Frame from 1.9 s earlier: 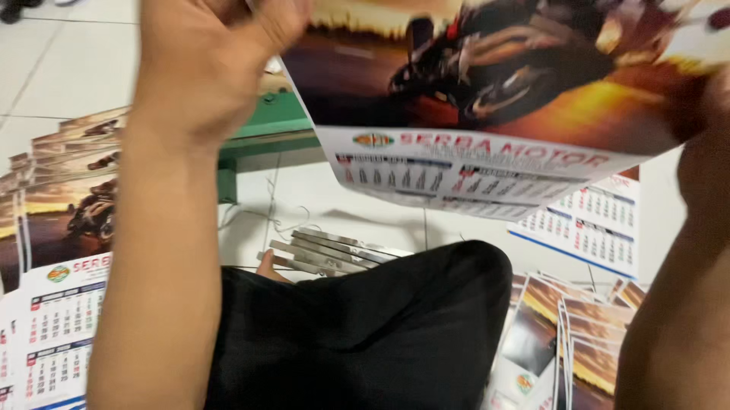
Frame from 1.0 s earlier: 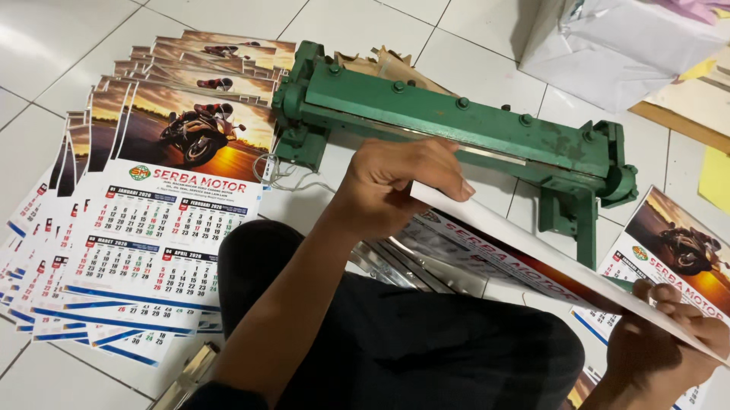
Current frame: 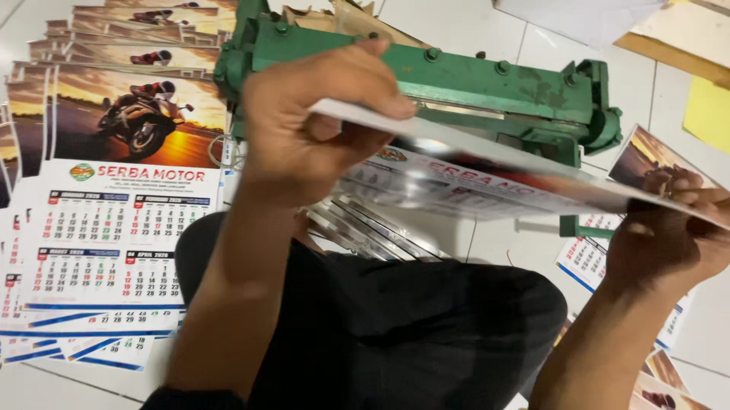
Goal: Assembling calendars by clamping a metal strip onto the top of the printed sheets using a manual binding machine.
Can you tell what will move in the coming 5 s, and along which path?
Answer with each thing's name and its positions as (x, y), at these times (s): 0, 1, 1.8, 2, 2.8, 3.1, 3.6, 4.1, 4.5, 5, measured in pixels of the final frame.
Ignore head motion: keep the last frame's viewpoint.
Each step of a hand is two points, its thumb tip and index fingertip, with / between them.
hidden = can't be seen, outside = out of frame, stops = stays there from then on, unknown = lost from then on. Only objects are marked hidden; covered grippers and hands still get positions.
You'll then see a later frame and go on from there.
motorcycle wall calendar: (490, 182) (424, 139) (420, 148) (420, 147) (405, 135) (402, 135) (393, 137) (410, 147) (416, 148) (419, 157)
left hand: (401, 134)/(399, 120) (342, 104)/(335, 82) (344, 111)/(335, 97) (343, 110)/(335, 96) (342, 108)/(337, 93) (342, 108)/(337, 93) (337, 92)/(323, 79) (385, 101)/(368, 61) (384, 95)/(366, 61) (394, 102)/(376, 64)
right hand: (661, 202)/(691, 225) (514, 121)/(541, 111) (504, 144)/(516, 133) (503, 140)/(512, 132) (445, 114)/(453, 112) (401, 107)/(412, 105) (402, 107)/(413, 101) (408, 104)/(421, 97) (485, 114)/(500, 93) (486, 117)/(504, 92)

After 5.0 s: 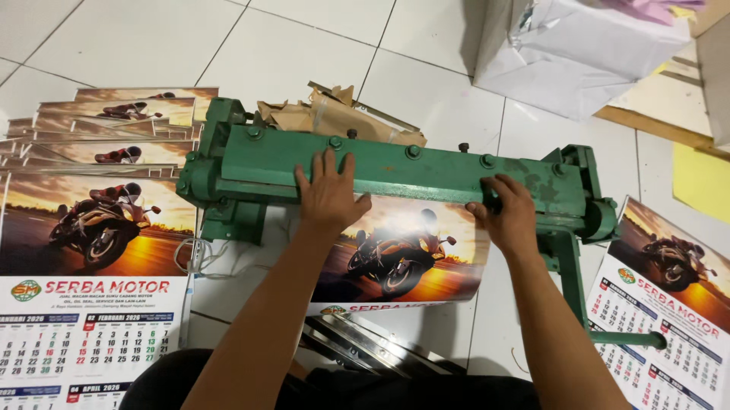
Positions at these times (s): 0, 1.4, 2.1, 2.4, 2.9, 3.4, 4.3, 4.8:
motorcycle wall calendar: (401, 256) (395, 251) (397, 250) (398, 252) (398, 251) (396, 250) (387, 253) (395, 253)
left hand: (372, 201)/(351, 163) (407, 205)/(392, 173) (412, 204)/(390, 175) (412, 204)/(390, 178) (410, 207)/(391, 180) (407, 205)/(390, 178) (379, 203)/(386, 175) (404, 208)/(409, 176)
right hand: (469, 213)/(485, 187) (466, 214)/(486, 190) (479, 220)/(496, 223) (479, 219)/(494, 222) (480, 217)/(493, 222) (485, 217)/(493, 218) (418, 211)/(435, 189) (416, 210)/(436, 190)

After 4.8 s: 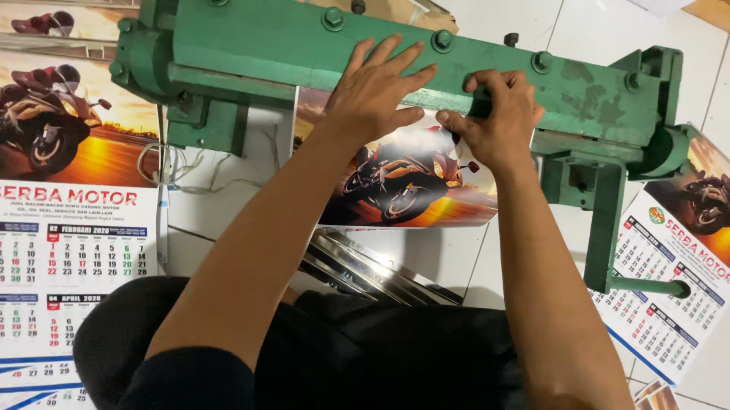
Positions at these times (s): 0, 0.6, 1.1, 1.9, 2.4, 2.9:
motorcycle wall calendar: (405, 177) (411, 174) (412, 168) (424, 136) (425, 136) (411, 124)
green binding machine lever: (598, 276) (597, 279) (639, 174) (700, 22) (696, 30) outside
left hand: (423, 120)/(435, 74) (427, 114)/(437, 74) (419, 114)/(433, 79) (429, 146)/(432, 82) (426, 142)/(430, 84) (417, 140)/(427, 94)
right hand: (438, 123)/(469, 97) (718, 322)/(657, 274) unknown

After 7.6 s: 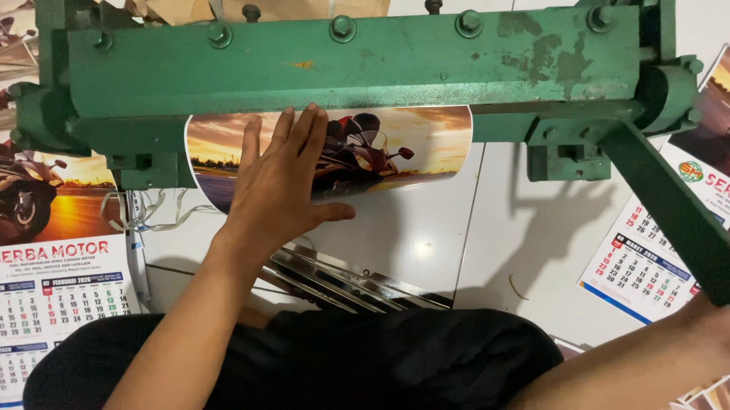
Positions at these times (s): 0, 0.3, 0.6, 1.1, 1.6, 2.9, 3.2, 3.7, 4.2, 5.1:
motorcycle wall calendar: (336, 157) (336, 162) (333, 162) (331, 170) (302, 256) outside outside outside (49, 277) (49, 277)
green binding machine lever: (707, 268) (662, 285) (593, 263) (590, 255) stops
metal binding strip: hidden hidden hidden (334, 111) (322, 172) hidden hidden hidden hidden hidden
left hand: (354, 220)/(324, 119) (349, 223)/(324, 127) (348, 226)/(323, 131) (337, 203)/(310, 149) (208, 329)/(212, 336) outside outside (35, 379)/outside unknown
right hand: (698, 261)/(709, 251) outside outside/(720, 271) (434, 180)/(432, 168) (376, 359)/(374, 352) unknown

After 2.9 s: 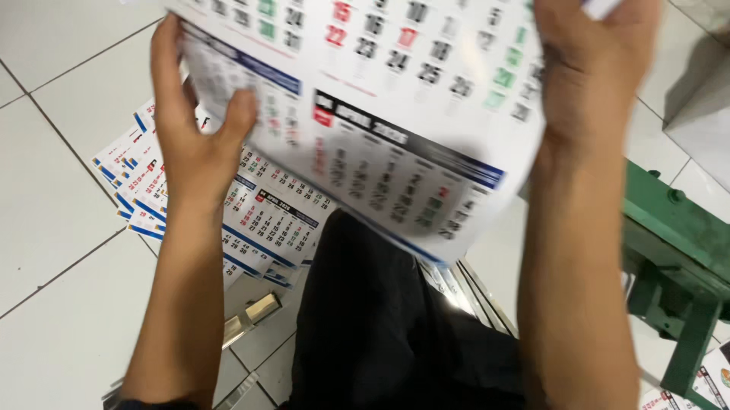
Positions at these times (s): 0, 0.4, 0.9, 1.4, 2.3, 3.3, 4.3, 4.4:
motorcycle wall calendar: (365, 80) (289, 129) (318, 130) (359, 148) stops
metal binding strip: hidden hidden hidden hidden (470, 266) (522, 265) (567, 165) (568, 163)
left hand: (248, 97)/(171, 27) (220, 181)/(189, 212) (223, 200)/(177, 208) unknown
right hand: (525, 15)/outside (354, 149)/(357, 168) outside outside outside (555, 300)/(577, 298) (570, 266)/(565, 264) (565, 266)/(561, 263)

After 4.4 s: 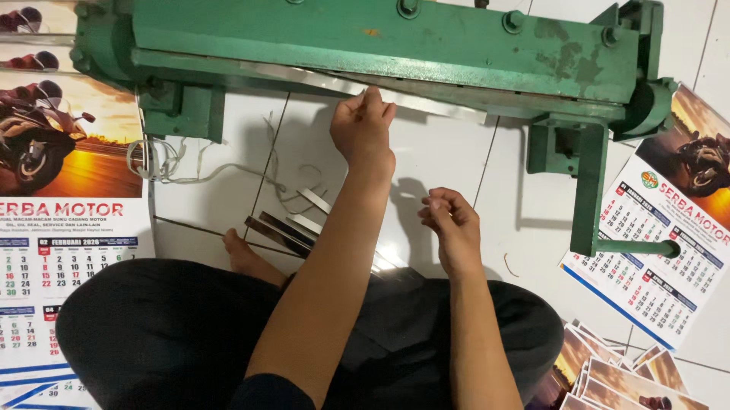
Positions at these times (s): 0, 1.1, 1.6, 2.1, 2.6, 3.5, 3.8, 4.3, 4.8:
motorcycle wall calendar: (627, 396) (627, 396) (627, 396) outside outside outside outside hidden (410, 312)
bunch of metal strips: (306, 230) (305, 253) (311, 268) (308, 269) (301, 262) stops
left hand: (372, 95)/(371, 106) (392, 211)/(370, 217) (340, 284)/(332, 264) (345, 291)/(332, 286) (383, 322)/(376, 285) outside/(456, 363) outside unknown
right hand: (436, 208)/(434, 200) (343, 288)/(350, 257) (521, 324)/(534, 306) (540, 405)/outside outside outside outside unknown

